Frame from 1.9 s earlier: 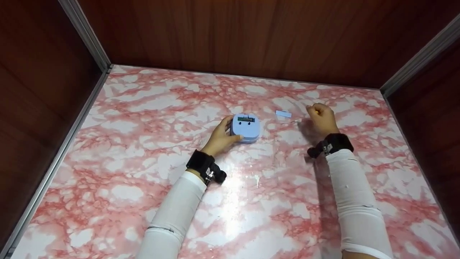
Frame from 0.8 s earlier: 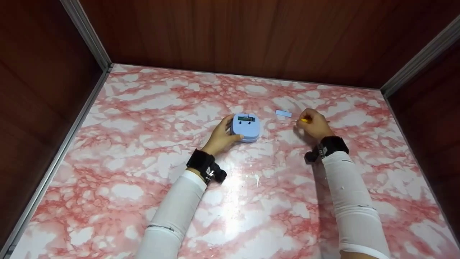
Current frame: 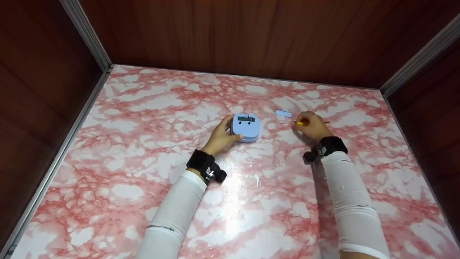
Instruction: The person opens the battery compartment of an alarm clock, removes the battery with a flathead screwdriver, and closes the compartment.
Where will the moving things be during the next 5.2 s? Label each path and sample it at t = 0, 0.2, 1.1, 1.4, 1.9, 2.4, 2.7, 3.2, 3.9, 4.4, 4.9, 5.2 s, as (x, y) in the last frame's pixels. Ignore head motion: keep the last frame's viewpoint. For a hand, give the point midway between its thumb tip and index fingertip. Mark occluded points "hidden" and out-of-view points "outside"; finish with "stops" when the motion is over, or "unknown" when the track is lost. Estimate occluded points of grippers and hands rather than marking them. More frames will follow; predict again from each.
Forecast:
right hand: (299, 123) (298, 124) (296, 125) (296, 123) (283, 117) (260, 122) stops

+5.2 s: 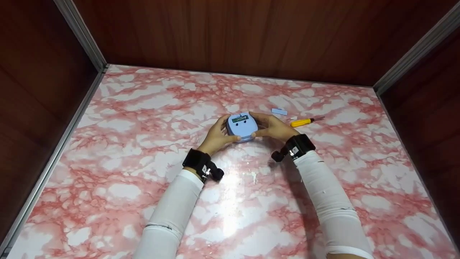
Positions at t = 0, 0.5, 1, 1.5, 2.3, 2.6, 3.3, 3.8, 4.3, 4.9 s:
right hand: (253, 121) (253, 121) (253, 117) (248, 120) (242, 116) (241, 114) (240, 112) (240, 113) (241, 116) (247, 113)

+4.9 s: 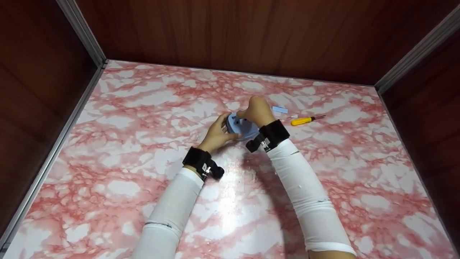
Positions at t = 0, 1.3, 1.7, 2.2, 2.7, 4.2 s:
green and black battery: hidden (285, 113) (300, 115) (314, 118) (320, 121) (326, 124)
right hand: (247, 111) (288, 115) (299, 118) (313, 120) (321, 123) (328, 126)

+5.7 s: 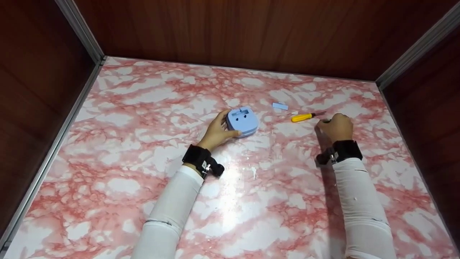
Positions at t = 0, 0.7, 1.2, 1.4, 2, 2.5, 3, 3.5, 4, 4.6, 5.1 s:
right hand: (328, 123) (328, 113) (308, 109) (300, 111) (282, 112) (268, 115) (255, 120) (252, 120) stops

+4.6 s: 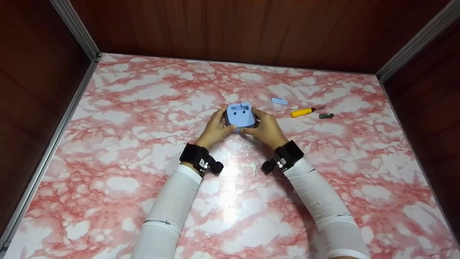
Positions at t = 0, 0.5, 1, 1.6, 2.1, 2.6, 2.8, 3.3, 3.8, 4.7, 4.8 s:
right hand: (250, 116) (250, 116) (249, 116) (251, 116) (255, 110) (263, 104) (269, 103) (280, 97) stops

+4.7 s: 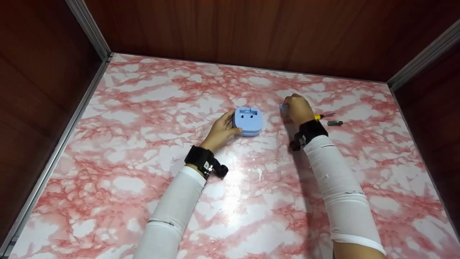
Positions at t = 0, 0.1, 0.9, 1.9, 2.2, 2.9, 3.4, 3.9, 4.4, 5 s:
light blue battery cover: (285, 108) (285, 108) (285, 109) (272, 106) (267, 105) (256, 105) (249, 107) (246, 108) stops
right hand: (289, 103) (290, 104) (291, 105) (278, 103) (272, 101) (262, 100) (255, 102) (251, 105) stops

